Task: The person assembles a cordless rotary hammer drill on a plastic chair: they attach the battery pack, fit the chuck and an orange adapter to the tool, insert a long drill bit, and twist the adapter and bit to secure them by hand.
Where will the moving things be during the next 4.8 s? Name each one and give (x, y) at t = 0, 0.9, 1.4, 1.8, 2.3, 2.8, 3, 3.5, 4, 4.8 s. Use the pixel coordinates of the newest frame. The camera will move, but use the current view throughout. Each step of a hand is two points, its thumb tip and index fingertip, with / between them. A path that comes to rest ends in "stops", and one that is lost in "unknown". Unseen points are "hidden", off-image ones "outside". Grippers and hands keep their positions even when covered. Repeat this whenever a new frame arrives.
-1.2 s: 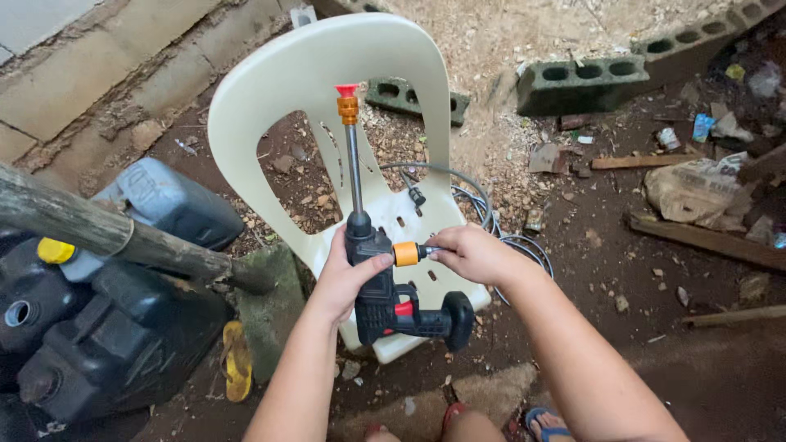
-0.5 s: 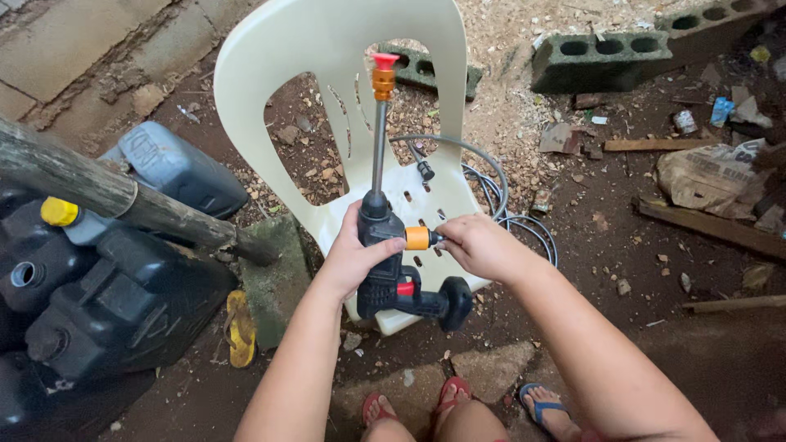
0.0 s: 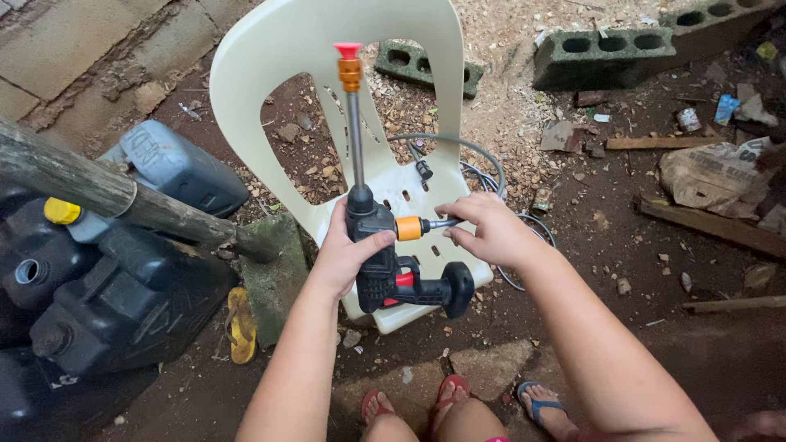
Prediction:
black cordless spray gun with metal lance: (371, 241) (375, 242) (375, 241) (386, 245) (403, 246) (408, 241) (407, 237) (424, 227) (436, 201) (488, 128)
red nozzle tip: (348, 50) (358, 58) (351, 63) (377, 77) (413, 95) (429, 84) (418, 65) outside outside outside
grey hose with orange connector: (499, 190) (494, 196) (494, 191) (495, 195) (559, 197) stops
left hand: (391, 238)/(368, 198) (397, 243)/(373, 201) (400, 247)/(371, 205) (412, 254)/(379, 211) (431, 264)/(384, 222) (444, 265)/(396, 219) (446, 262)/(394, 218) (462, 273)/(407, 201) (401, 37)/(368, 1) outside
right hand: (449, 236)/(438, 216) (439, 238)/(436, 231) (447, 236)/(435, 223) (443, 238)/(427, 213) (416, 135)/(413, 96) (437, 107)/(410, 96) (428, 93)/(398, 85) (446, 19)/(404, 20) (475, 28)/(431, 1) outside

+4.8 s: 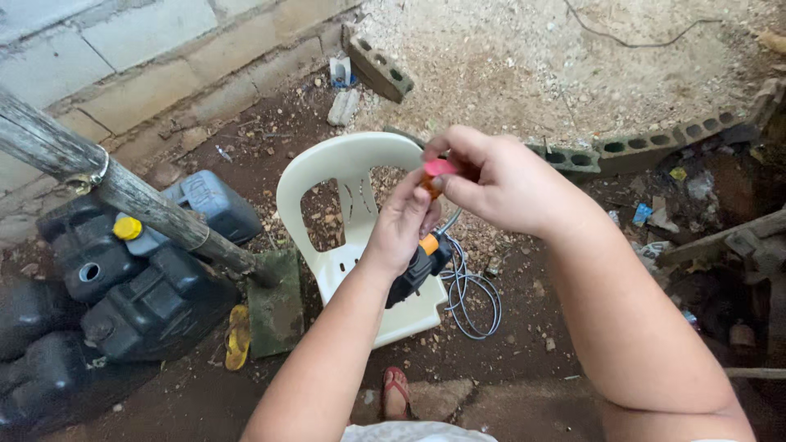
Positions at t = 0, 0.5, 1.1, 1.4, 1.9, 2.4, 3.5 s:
black cordless spray gun with metal lance: (418, 264) (428, 271) (409, 274) (407, 278) (402, 274) (401, 276) (402, 284)
red nozzle tip: (440, 168) (577, 56) (473, 184) (460, 192) (438, 196) (433, 196) (427, 189)
left hand: (422, 193)/(443, 167) (445, 223)/(454, 205) (413, 228)/(438, 214) (410, 223)/(434, 227) (407, 217)/(430, 208) (409, 219)/(429, 207) (412, 203)/(428, 191)
right hand: (438, 185)/(432, 158) (578, 42)/(563, 29) (481, 188)/(466, 167) (471, 191)/(454, 176) (449, 201)/(441, 183) (443, 201)/(438, 187) (441, 198)/(426, 185)

